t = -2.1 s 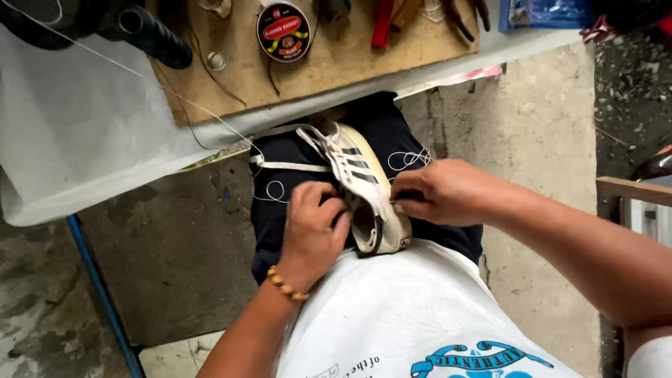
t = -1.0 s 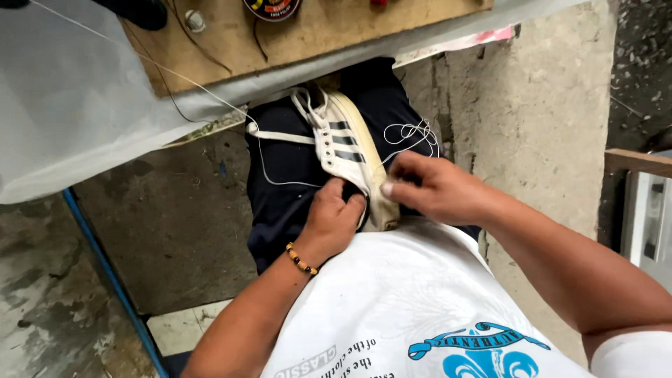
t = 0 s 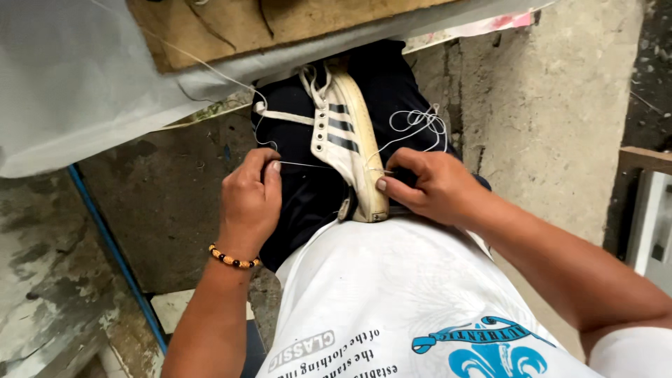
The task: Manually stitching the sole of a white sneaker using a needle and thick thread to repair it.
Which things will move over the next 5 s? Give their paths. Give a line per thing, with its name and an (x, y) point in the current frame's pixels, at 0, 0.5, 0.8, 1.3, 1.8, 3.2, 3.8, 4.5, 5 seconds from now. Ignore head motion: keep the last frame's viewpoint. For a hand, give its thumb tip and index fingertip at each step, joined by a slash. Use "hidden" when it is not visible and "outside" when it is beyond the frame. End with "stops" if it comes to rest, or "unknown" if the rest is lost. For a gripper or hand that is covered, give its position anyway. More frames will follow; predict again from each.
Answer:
white sneaker with dark stripes: (349, 143) (350, 143) (352, 143) (351, 140) (370, 144) (352, 143) stops
stitching awl needle with dark handle: (397, 173) (390, 159) (396, 163) (456, 159) (434, 159) (395, 175) (406, 173) (400, 175) (410, 170)
thick white thread: (418, 125) (411, 117) (413, 117) (409, 151) (423, 118) (386, 123) (394, 124) stops
left hand: (273, 165)/(277, 157) (325, 184)/(322, 168) (327, 182)/(324, 165) (346, 175)/(345, 160) (413, 127)/(415, 126) (314, 169)/(310, 162) (330, 193)/(318, 183) (345, 192)/(329, 173) (303, 181)/(303, 168)
right hand: (382, 183)/(389, 173) (395, 160)/(389, 152) (398, 166)/(388, 156) (470, 167)/(446, 168) (413, 168)/(413, 166) (364, 187)/(403, 173) (376, 191)/(404, 179) (370, 190)/(401, 182) (390, 190)/(396, 172)

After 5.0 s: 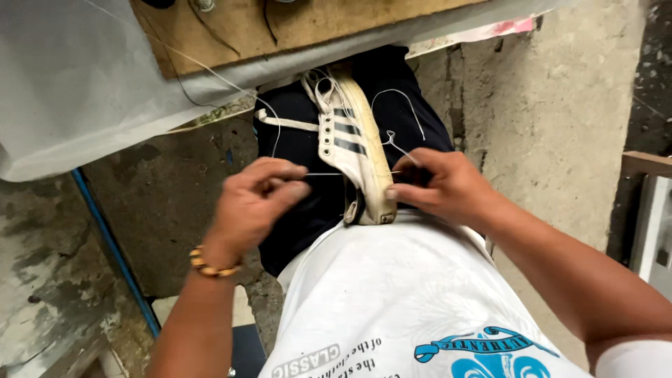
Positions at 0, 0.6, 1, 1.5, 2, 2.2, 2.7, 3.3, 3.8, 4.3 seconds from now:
stitching awl needle with dark handle: (410, 174) (440, 171) (412, 183) (412, 183) (411, 182) (411, 182) (394, 182) (392, 179) (402, 166) (412, 168)
thick white thread: (393, 134) (404, 119) (408, 111) stops
left hand: (303, 186)/(303, 172) (380, 190)/(365, 184) (387, 186)/(382, 178) (385, 185)/(381, 180) (381, 186)/(379, 182) (385, 189)/(383, 187) (375, 191)/(373, 194) (375, 190)/(370, 196) (386, 190)/(381, 184) (319, 180)/(326, 167)
right hand: (390, 194)/(396, 176) (444, 184)/(432, 167) (411, 187)/(396, 169) (416, 190)/(400, 175) (418, 188)/(401, 174) (409, 183)/(396, 174) (400, 191)/(402, 188) (394, 186)/(394, 189) (396, 183)/(402, 173) (404, 178)/(398, 168)

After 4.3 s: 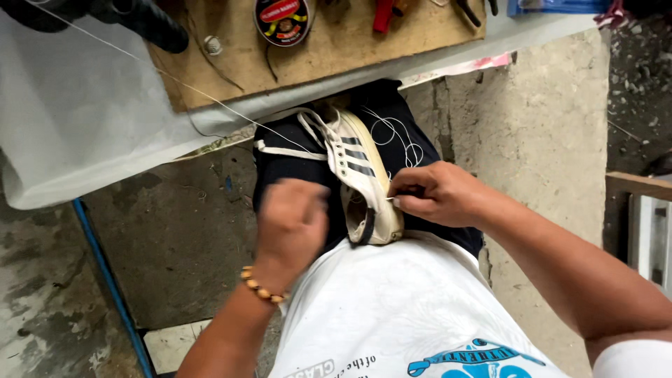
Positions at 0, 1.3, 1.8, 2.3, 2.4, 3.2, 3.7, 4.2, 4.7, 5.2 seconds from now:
white sneaker with dark stripes: (362, 176) (370, 175) (372, 173) (364, 170) (364, 172) (364, 171) (364, 172) (363, 168) (381, 221) (363, 174)
stitching awl needle with dark handle: (405, 193) (418, 189) (420, 192) (415, 203) (412, 203) (412, 188) (411, 197) (518, 178) (432, 187) (415, 184)
thick white thread: (397, 140) (401, 143) (401, 145) (400, 146) (399, 145) (397, 143) (398, 147) (449, 175) (450, 131) (436, 163)
left hand: (318, 206)/(325, 193) (372, 211)/(383, 200) (376, 200)/(379, 177) (356, 205)/(364, 188) (309, 194)/(318, 181) (353, 210)/(350, 205) (358, 206)/(354, 200) (376, 198)/(378, 184) (446, 146)/(445, 144) (342, 204)/(345, 202)
right hand: (398, 202)/(392, 193) (402, 199)/(424, 190) (421, 183)/(413, 191) (387, 218)/(406, 202) (387, 217)/(405, 201) (409, 198)/(398, 188) (415, 200)/(403, 190) (536, 176)/(508, 167) (411, 196)/(404, 179) (639, 61)/(622, 44)

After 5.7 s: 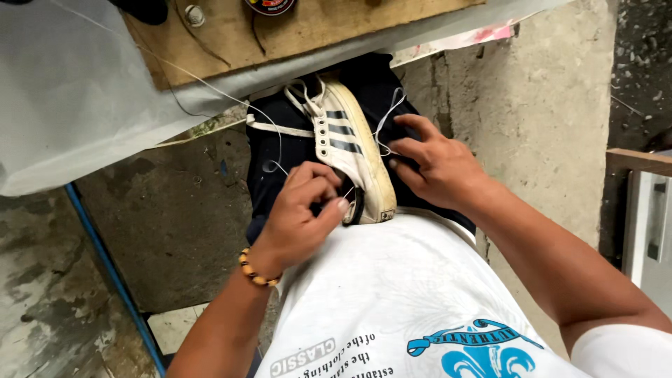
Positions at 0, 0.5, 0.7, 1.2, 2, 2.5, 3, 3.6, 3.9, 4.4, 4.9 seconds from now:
stitching awl needle with dark handle: (397, 158) (393, 170) (405, 153) (415, 177) (473, 144) (402, 181) (400, 187) (400, 187) (400, 188) (385, 191) (378, 189)
thick white thread: (388, 121) (393, 121) (403, 123) (435, 138) (419, 145) (409, 140) stops
left hand: (344, 204)/(332, 210) (367, 200)/(362, 192) (387, 183)/(379, 180) (379, 194)/(367, 193) (294, 164)/(283, 158) (378, 194)/(367, 185) (375, 192)/(371, 181) (373, 191)/(372, 181) (372, 193)/(371, 185) (367, 200)/(366, 193) (364, 197)/(364, 194)
right hand: (396, 167)/(389, 152) (390, 171)/(379, 158) (400, 164)/(410, 172) (385, 193)/(418, 181) (443, 141)/(452, 132) (401, 184)/(388, 167) (399, 193)/(386, 174) (405, 193)/(387, 177) (400, 191)/(387, 184) (389, 189)/(381, 192) (389, 195)/(380, 190)

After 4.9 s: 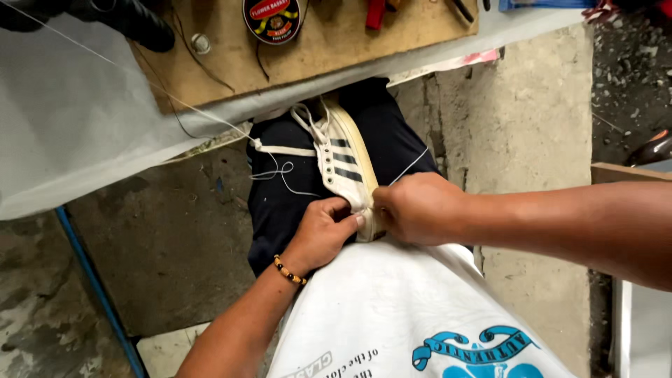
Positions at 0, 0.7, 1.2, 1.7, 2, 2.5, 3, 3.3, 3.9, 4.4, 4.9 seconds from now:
white sneaker with dark stripes: (346, 168) (362, 177) (360, 176) stops
stitching awl needle with dark handle: (377, 208) (408, 193) (402, 190) (415, 189) (406, 204) (409, 200) (411, 197) (406, 192) (411, 197) (408, 187) (443, 174)
thick white thread: (411, 165) (430, 162) (431, 164) (419, 168) (418, 169) (417, 164) (415, 167) (417, 164) (413, 172) (411, 167) (418, 181)
left hand: (363, 216)/(363, 213) (367, 209)/(367, 208) (359, 201)/(363, 194) (366, 204)/(375, 200) (369, 207)/(372, 197) (341, 197)/(335, 209) (265, 182)/(252, 165) (288, 187)/(277, 166) (249, 135)/(248, 131) (257, 126)/(260, 125) (351, 177)/(357, 163)
right hand: (388, 214)/(379, 209) (402, 205)/(395, 192) (403, 195)/(384, 182) (392, 200)/(426, 187) (399, 209)/(391, 211) (382, 217)/(403, 195) (400, 202)/(396, 188) (402, 198)/(393, 187) (415, 202)/(405, 192) (414, 193)/(402, 195) (448, 171)/(433, 177)

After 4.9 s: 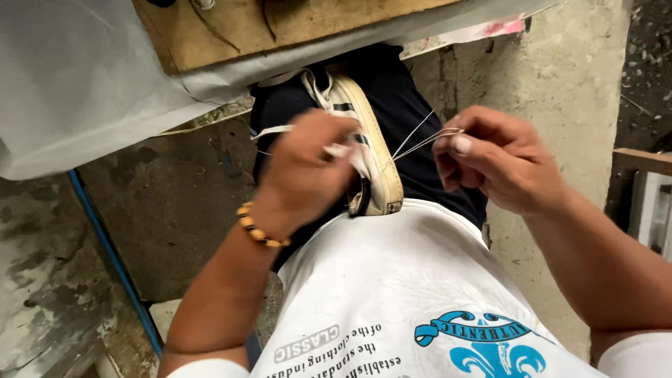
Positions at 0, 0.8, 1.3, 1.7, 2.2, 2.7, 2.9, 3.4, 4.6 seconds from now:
white sneaker with dark stripes: (362, 144) (361, 145) (382, 175) (375, 166) (358, 147) stops
stitching awl needle with dark handle: (452, 145) (534, 98) (422, 157) (410, 161) (517, 89) (406, 155) (443, 183) (401, 180) (457, 143)
thick white thread: (420, 143) (452, 112) (417, 99) (388, 106) (414, 114) (402, 155) (417, 171) (441, 138) (413, 142)
left hand: (354, 147)/(360, 133) (342, 158)/(349, 151) (416, 110)/(414, 114) (391, 86)/(394, 87) (335, 180)/(332, 173) (336, 181)/(332, 171) (333, 179)/(323, 184) (353, 190)/(355, 177) (357, 199)/(346, 193)
right hand: (457, 142)/(440, 148) (563, 63)/(566, 44) (401, 165)/(400, 162) (384, 172)/(377, 169) (498, 77)/(508, 87) (409, 161)/(412, 170) (444, 157)/(437, 178) (374, 192)/(408, 170) (441, 146)/(436, 133)

